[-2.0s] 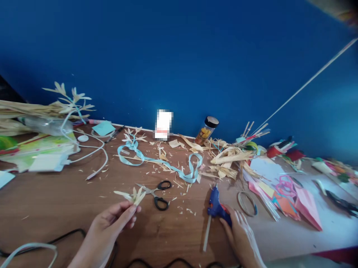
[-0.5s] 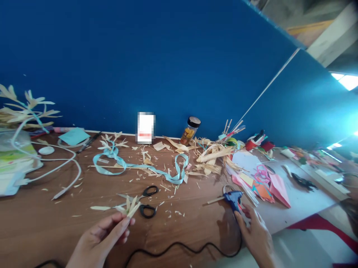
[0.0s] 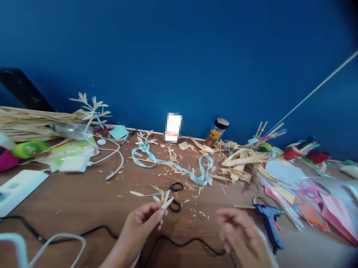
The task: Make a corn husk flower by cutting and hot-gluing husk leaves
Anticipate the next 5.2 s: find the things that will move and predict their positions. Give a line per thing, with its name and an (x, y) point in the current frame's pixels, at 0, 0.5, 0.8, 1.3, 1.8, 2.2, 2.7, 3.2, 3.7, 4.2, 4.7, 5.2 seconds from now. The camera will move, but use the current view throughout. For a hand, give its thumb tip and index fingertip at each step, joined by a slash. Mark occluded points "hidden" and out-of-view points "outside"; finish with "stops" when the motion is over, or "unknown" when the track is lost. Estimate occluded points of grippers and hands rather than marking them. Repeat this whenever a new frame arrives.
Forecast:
small corn husk flower: (164, 200) (162, 208) (163, 207) (165, 208) (168, 207) (168, 207) (170, 211) (170, 209) (172, 208) (168, 204) (172, 207) (171, 208)
left hand: (165, 209)/(165, 213) (164, 216)/(164, 221) (164, 214)/(168, 220) (166, 214)/(168, 221) (168, 215)/(173, 217) (169, 216)/(175, 218) (169, 218)/(173, 229) (169, 218)/(174, 213) (170, 215)/(172, 216) (168, 212)/(170, 210) (172, 214)/(176, 215) (174, 218)/(178, 217)
right hand: (225, 222)/(220, 213) (168, 211)/(167, 214) (169, 212)/(168, 212) (174, 210)/(176, 202) (173, 211)/(176, 202) (172, 215)/(174, 207) (174, 212)/(171, 208) (172, 213)/(171, 211) (176, 211)/(179, 208) (182, 209)/(180, 208) (178, 212)/(175, 215) (176, 212)/(173, 217)

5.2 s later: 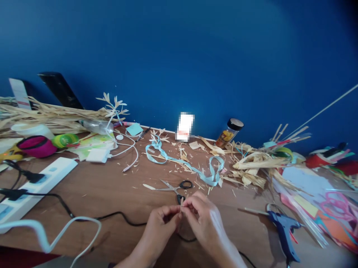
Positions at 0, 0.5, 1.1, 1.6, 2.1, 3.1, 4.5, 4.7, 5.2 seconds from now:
small corn husk flower: (182, 203) (178, 199) (178, 199) (178, 199) (177, 199) (176, 200) (173, 200) (173, 200) (174, 203)
left hand: (184, 212)/(188, 212) (182, 207)/(184, 209) (179, 207)/(182, 206) (180, 208)/(183, 205) (180, 209)/(182, 208) (177, 208)/(178, 209) (175, 208)/(176, 209) (176, 208)/(177, 209) (177, 211)/(178, 213)
right hand: (186, 207)/(184, 211) (187, 207)/(184, 204) (182, 209)/(181, 213) (182, 210)/(180, 214) (182, 210)/(181, 215) (181, 209)/(179, 214) (179, 211)/(177, 215) (179, 210)/(177, 215) (180, 205)/(178, 211)

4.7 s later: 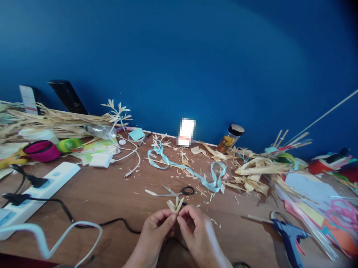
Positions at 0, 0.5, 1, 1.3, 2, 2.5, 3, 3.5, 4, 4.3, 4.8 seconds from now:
small corn husk flower: (176, 206) (177, 210) (176, 207) (175, 206) (178, 208) (178, 208) (174, 207) (143, 212) (159, 181) (178, 163) (174, 171)
black-handled scissors: (181, 194) (181, 194) (181, 194) (181, 194) (181, 194) (181, 194) (181, 194) (181, 194) (181, 194) (183, 194) (187, 187)
left hand: (178, 215)/(180, 216) (180, 218)/(181, 220) (178, 216)/(179, 216) (178, 216)/(179, 214) (179, 217)/(181, 218) (178, 217)/(180, 219) (175, 216)/(177, 219) (146, 224)/(145, 221) (166, 193)/(166, 194) (181, 170)/(181, 170) (176, 178)/(176, 180)
right hand: (182, 217)/(180, 222) (183, 212)/(181, 217) (180, 214)/(180, 216) (180, 216)/(179, 221) (182, 216)/(182, 223) (182, 217)/(181, 224) (182, 218)/(180, 223) (203, 240)/(202, 249) (199, 254)/(196, 252) (187, 216)/(181, 209) (192, 191)/(189, 192)

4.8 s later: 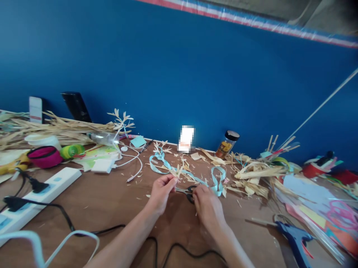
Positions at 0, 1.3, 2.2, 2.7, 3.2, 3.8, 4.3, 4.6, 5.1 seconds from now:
blue hot glue gun: (293, 236) (293, 236) (293, 236) (293, 236) (293, 236) (296, 234) (294, 230) (292, 231) (301, 225)
small corn husk flower: (177, 172) (183, 178) stops
single corn husk petal: hidden (198, 177) (202, 207) (201, 210) (198, 211) stops
left hand: (180, 178)/(179, 181) (186, 184)/(185, 185) (185, 185)/(183, 185) (186, 186)/(186, 186) (186, 185)/(184, 186) (187, 187)/(184, 185) stops
right hand: (195, 193)/(192, 195) (203, 183)/(202, 187) (213, 211)/(210, 215) (212, 213)/(209, 217) (226, 226)/(222, 221) (292, 240)/(299, 241) (299, 243)/(301, 238) (292, 244)/(306, 251) (305, 243)/(313, 244)

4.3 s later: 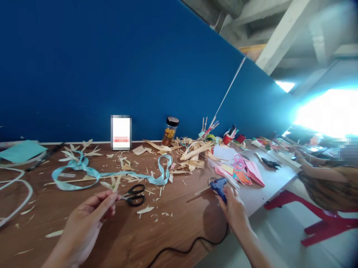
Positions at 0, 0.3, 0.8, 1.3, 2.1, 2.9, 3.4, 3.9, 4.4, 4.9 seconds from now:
blue hot glue gun: (219, 186) (218, 188) (222, 181) (228, 182) (223, 183) (188, 191) (158, 191) (147, 184) (142, 194) (140, 196)
small corn husk flower: (114, 185) (113, 185) (114, 185) (114, 185) (117, 186) (116, 185) (111, 184) (103, 183) (106, 182) (106, 183)
left hand: (117, 196)/(116, 195) (118, 196)/(116, 194) (120, 197)/(117, 194) (119, 197)/(116, 194) (121, 198)/(119, 197) (121, 197)/(119, 195) (113, 193)/(114, 196) (106, 191)/(107, 192) (108, 192)/(109, 195) (108, 191)/(110, 195)
right hand: (221, 194)/(222, 190) (218, 197)/(225, 197) (224, 193)/(228, 191) (230, 193)/(235, 188) (227, 192)/(227, 187) (192, 203)/(194, 196) (165, 199)/(157, 210) (159, 187)/(141, 196) (151, 196)/(137, 205) (150, 198)/(138, 209)

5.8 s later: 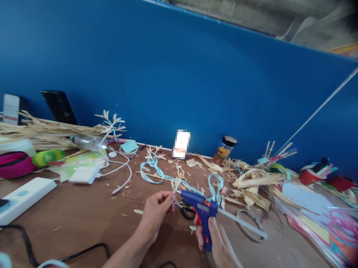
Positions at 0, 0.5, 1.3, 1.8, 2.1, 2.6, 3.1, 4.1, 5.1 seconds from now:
right hand: (210, 217)/(196, 226) (211, 217)/(197, 226) (210, 216)/(196, 223) (211, 216)/(196, 224) (210, 217)/(195, 225) (211, 216)/(196, 224) (210, 216)/(196, 225) (209, 218)/(196, 227) (213, 219)/(203, 232)

